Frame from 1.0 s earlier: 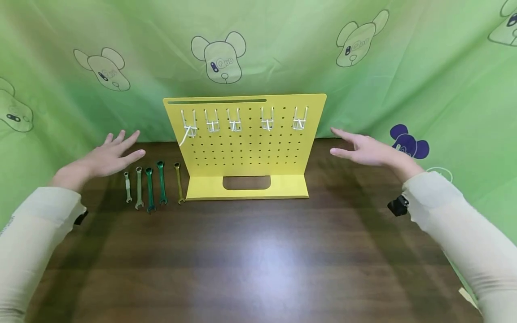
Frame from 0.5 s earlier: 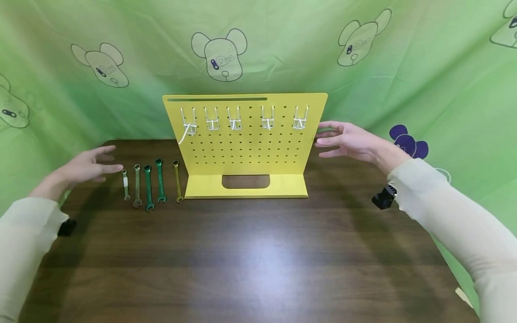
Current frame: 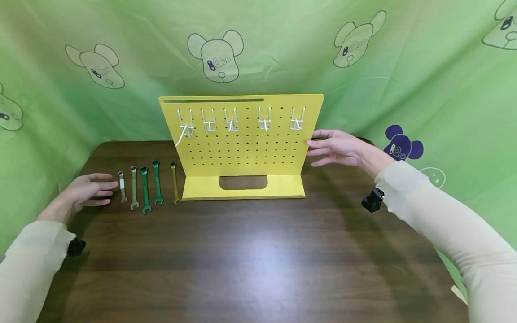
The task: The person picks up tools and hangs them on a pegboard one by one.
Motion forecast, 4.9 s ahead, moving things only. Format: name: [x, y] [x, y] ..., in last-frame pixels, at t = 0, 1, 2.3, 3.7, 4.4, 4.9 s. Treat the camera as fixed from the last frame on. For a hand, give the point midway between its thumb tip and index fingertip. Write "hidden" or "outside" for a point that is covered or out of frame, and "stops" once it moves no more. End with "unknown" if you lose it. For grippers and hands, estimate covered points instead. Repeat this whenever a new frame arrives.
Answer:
small silver wrench with white label: [122, 187] [121, 187] [121, 189] [172, 182] [235, 175] [263, 164]
left hand: [129, 179] [139, 185] [139, 185] [188, 179] [249, 174] [278, 161]
right hand: [322, 139] [326, 128] [325, 128] [325, 135] stops

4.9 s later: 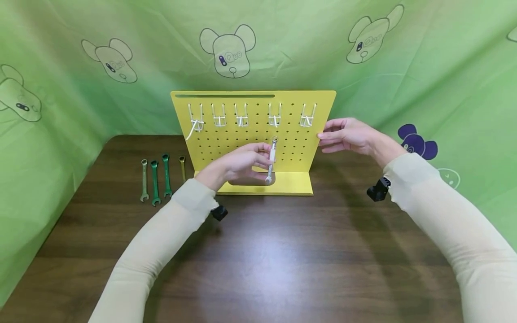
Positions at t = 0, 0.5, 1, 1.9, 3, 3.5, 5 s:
small silver wrench with white label: [271, 161] [287, 153] [303, 145] [303, 145] [303, 138] stops
left hand: [287, 158] [304, 151] [318, 143] [320, 142] [315, 151] [313, 153] [214, 152]

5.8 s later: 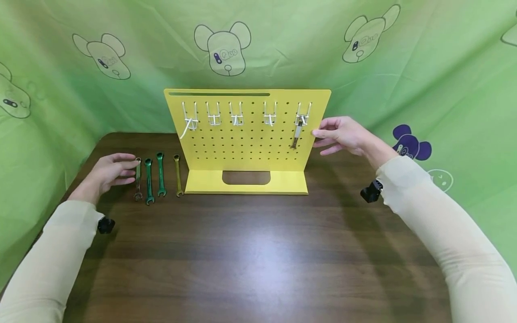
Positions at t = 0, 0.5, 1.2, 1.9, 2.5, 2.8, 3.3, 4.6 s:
larger silver wrench: [138, 179] [138, 179] [139, 179] [139, 179] [138, 179] [139, 179] [141, 179] [154, 173]
left hand: [151, 159] [152, 172] [155, 174] [153, 174] [153, 174] [152, 173] [154, 173] [169, 168]

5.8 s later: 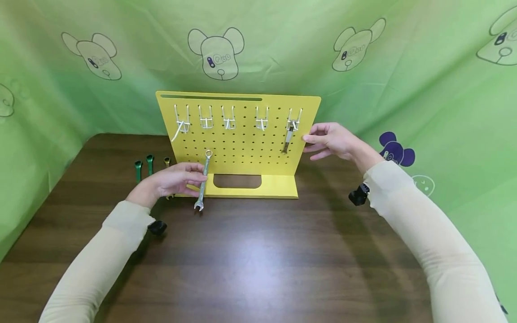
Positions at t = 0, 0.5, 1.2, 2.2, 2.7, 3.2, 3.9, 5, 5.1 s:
larger silver wrench: [204, 181] [227, 181] [253, 171] [260, 161] [260, 157] [260, 156] [261, 148] [261, 143] [261, 143]
left hand: [220, 176] [244, 178] [269, 170] [275, 158] [276, 154] [277, 153] [277, 156] [274, 160] [273, 162]

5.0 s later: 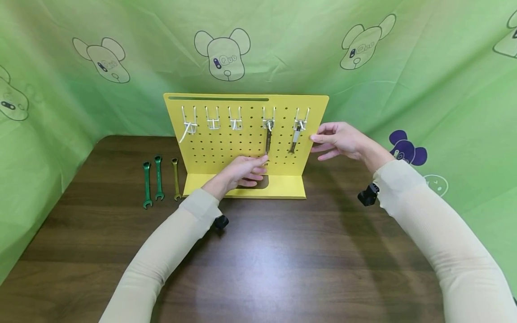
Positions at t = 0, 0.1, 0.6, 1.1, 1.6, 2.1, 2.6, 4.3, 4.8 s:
left hand: [281, 161] [280, 162] [280, 165] [251, 169] [189, 165] [164, 171] [162, 174] [157, 173] [153, 170]

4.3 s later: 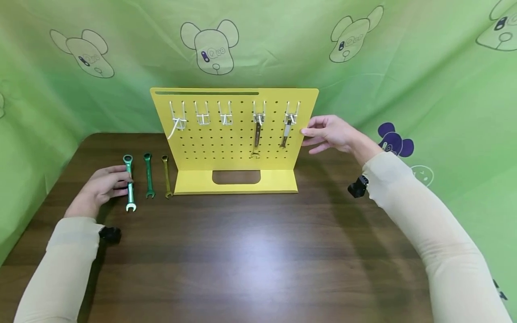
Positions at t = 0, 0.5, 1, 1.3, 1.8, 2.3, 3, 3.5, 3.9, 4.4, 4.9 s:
large green wrench: [129, 183] [129, 180] [153, 181] [173, 178] [209, 163] [224, 155] [224, 150] [225, 150] [225, 149] [224, 147] [223, 142]
left hand: [146, 172] [142, 168] [167, 169] [188, 165] [224, 155] [239, 146] [238, 140] [238, 138] [239, 137] [243, 147] [241, 149]

